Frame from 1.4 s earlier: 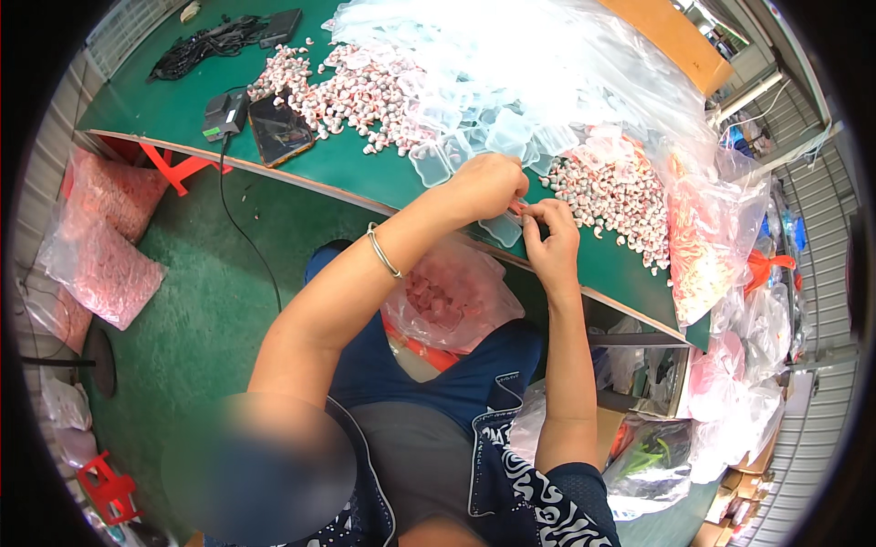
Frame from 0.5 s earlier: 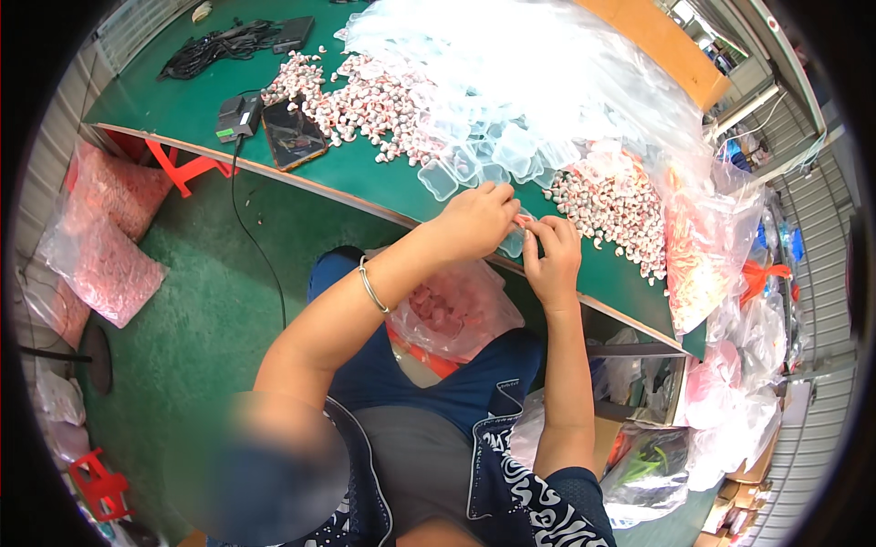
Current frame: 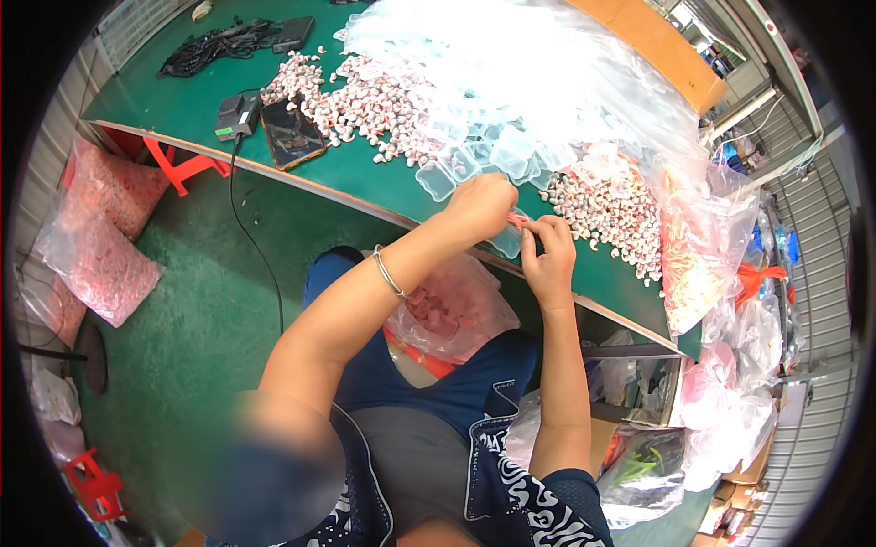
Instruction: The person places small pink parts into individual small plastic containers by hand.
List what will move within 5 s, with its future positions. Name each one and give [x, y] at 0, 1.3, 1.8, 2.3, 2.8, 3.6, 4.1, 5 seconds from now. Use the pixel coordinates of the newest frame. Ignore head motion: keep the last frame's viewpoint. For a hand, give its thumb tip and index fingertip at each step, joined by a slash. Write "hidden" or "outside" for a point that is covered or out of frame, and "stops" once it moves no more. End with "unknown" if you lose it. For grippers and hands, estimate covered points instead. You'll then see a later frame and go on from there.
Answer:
clear hinged plastic container: [511, 235] [524, 234] [528, 239] [532, 237] [515, 259] hidden hidden hidden
clear hinged plastic container: [491, 178] [491, 178] [491, 178] [491, 178] [491, 178] [496, 202] [499, 216] [508, 229]
elongated coral-pink part: [517, 219] [520, 216] [516, 235] [522, 240] hidden hidden hidden hidden
left hand: [506, 210]/[502, 206] [510, 230]/[501, 219] [500, 259]/[516, 212] [513, 259]/[513, 219] [500, 261]/[516, 236] [467, 320]/[456, 311] [425, 205]/[428, 196] [432, 188]/[436, 182]
right hand: [526, 233]/[527, 228] [528, 259]/[552, 228] [544, 245]/[556, 239] [544, 240]/[553, 229] [512, 268]/[521, 246] [474, 203]/[473, 180] [524, 223]/[521, 216] [539, 233]/[537, 223]

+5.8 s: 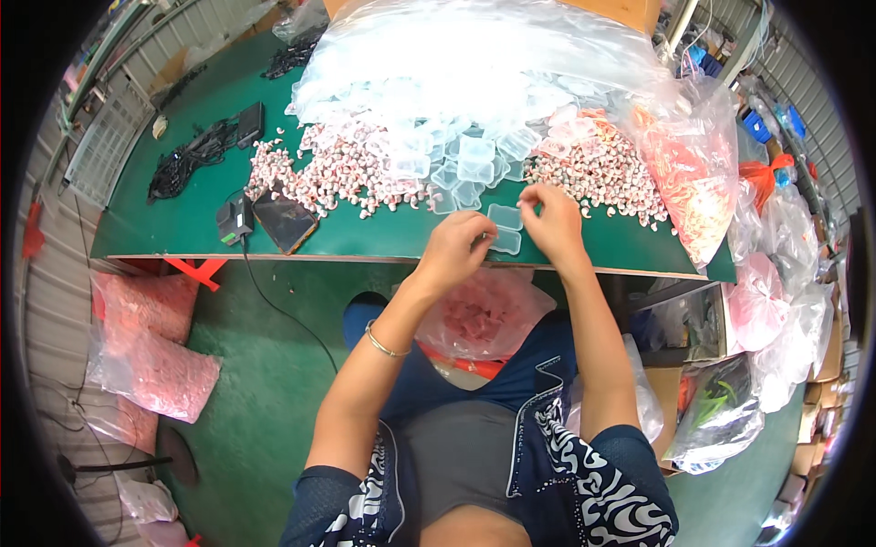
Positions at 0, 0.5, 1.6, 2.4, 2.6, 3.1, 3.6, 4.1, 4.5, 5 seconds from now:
elongated coral-pink part: hidden hidden hidden hidden [591, 115] [588, 115] [523, 232] [510, 239] [509, 240] [515, 244]
left hand: [486, 236]/[489, 230] [495, 244]/[498, 226] [504, 256]/[505, 228] [503, 255]/[502, 227] [505, 258]/[504, 229] [506, 260]/[505, 229] [507, 260]/[504, 229] [508, 258]/[502, 231] [507, 260]/[502, 230] [507, 266]/[503, 236]
right hand: [522, 205]/[523, 201] [519, 233]/[520, 230] [550, 123]/[557, 117] [571, 117]/[569, 102] [599, 107]/[595, 99] [592, 117]/[593, 117] [536, 234]/[533, 225] [525, 240]/[524, 233] [524, 247]/[520, 230] [532, 227]/[530, 211]

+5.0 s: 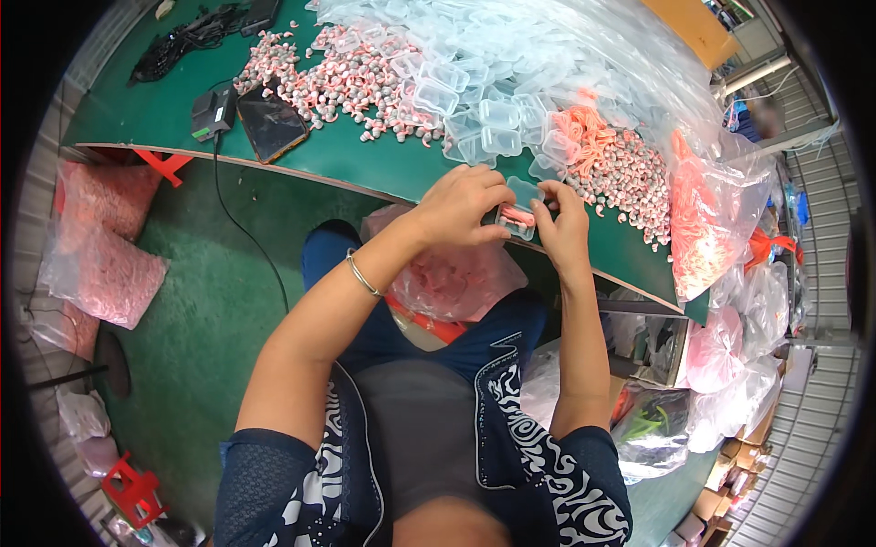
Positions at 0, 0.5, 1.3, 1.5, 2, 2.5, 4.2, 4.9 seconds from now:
clear hinged plastic container: [549, 164] [549, 164] [538, 188] [526, 201] [516, 208] [512, 205] [525, 202] [523, 202]
elongated coral-pink part: hidden hidden hidden hidden hidden hidden [576, 131] [517, 209]
left hand: [502, 235]/[508, 203] [512, 220]/[510, 203] [453, 292]/[446, 283] [449, 273]/[449, 265] [376, 150]/[372, 136] [365, 142]/[361, 135] [510, 223]/[516, 194] [507, 227]/[513, 195]
right hand: [537, 203]/[541, 186] [515, 226]/[524, 207] [533, 193]/[541, 175] [519, 214]/[524, 201] [505, 232]/[514, 219] [559, 206]/[562, 198] [572, 146]/[583, 137] [535, 209]/[536, 195]

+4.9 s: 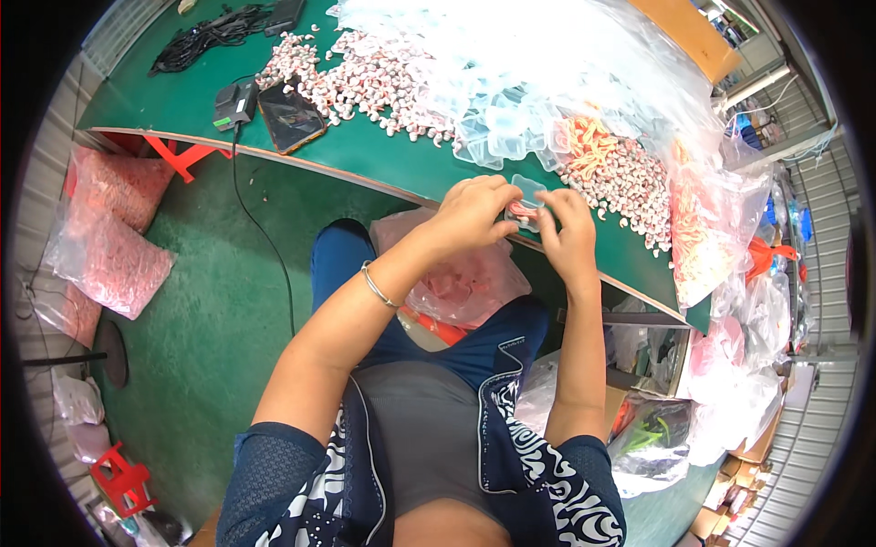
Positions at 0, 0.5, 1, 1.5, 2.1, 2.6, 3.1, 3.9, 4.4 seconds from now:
clear hinged plastic container: [527, 204] [524, 211] [521, 218] [494, 291] hidden hidden hidden hidden hidden
clear hinged plastic container: hidden hidden hidden hidden [509, 139] [515, 199] [517, 204] [524, 200] [545, 211]
left hand: [512, 228]/[517, 197] [512, 228]/[521, 187] [516, 217]/[507, 211] [495, 293]/[488, 281] [497, 189]/[500, 179] [532, 187]/[536, 162] [538, 181]/[538, 170] [509, 135]/[490, 102] [416, 144]/[412, 128]
right hand: [539, 211]/[540, 198] [538, 205]/[541, 192] [518, 227]/[521, 211] [500, 157]/[513, 104] [497, 166]/[503, 112] [491, 215]/[521, 164] [500, 239]/[534, 168] [527, 195]/[538, 184] [542, 211]/[551, 199]

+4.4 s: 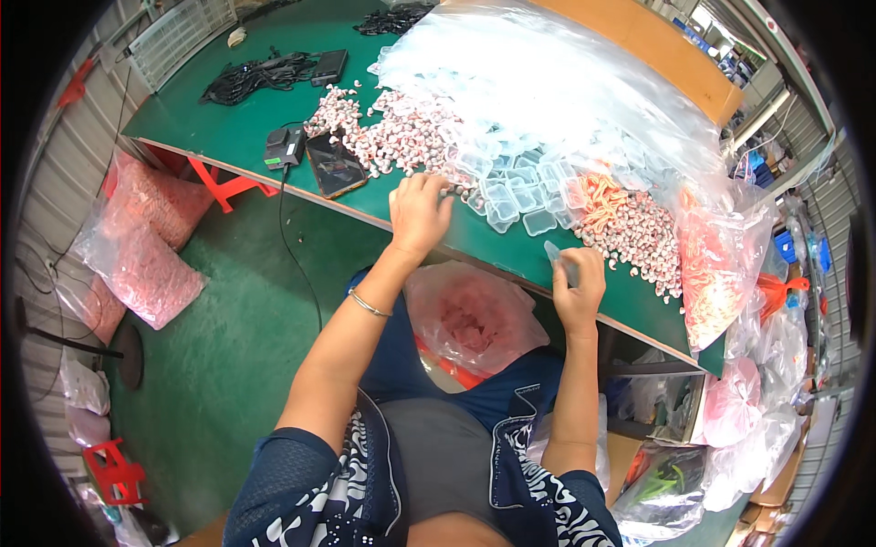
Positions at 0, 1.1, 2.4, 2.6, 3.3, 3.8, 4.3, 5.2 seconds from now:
elongated coral-pink part: hidden hidden hidden hidden [600, 190] [598, 236] [555, 270] [556, 276]
left hand: [449, 200]/[446, 185] [508, 254]/[510, 247] [545, 290]/[554, 260] stops
right hand: [558, 263]/[566, 252] [582, 245]/[590, 240] [563, 282]/[563, 280] [566, 283]/[566, 281] [593, 194]/[602, 187] [601, 241]/[605, 229] [568, 275]/[567, 267] [571, 266]/[572, 250]

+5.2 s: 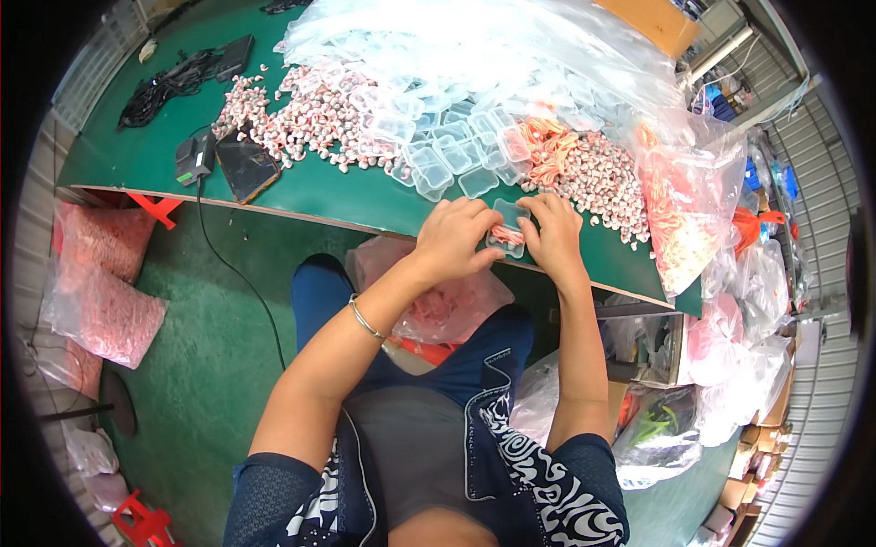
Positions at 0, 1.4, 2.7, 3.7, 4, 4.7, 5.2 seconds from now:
clear hinged plastic container: [509, 228] [486, 289] hidden hidden hidden hidden hidden
clear hinged plastic container: [479, 182] [479, 182] [481, 209] [479, 213] stops
left hand: [497, 255]/[498, 224] [485, 296]/[472, 285] [367, 160]/[360, 157] [376, 194]/[375, 189] [381, 194]/[380, 187] [477, 214]/[475, 209] [472, 229]/[467, 207]
right hand: [522, 221]/[521, 204] [511, 222]/[503, 215] [480, 226]/[485, 219] [547, 216]/[547, 208] [537, 213]/[540, 204] [493, 216]/[497, 211] [521, 189]/[519, 188]

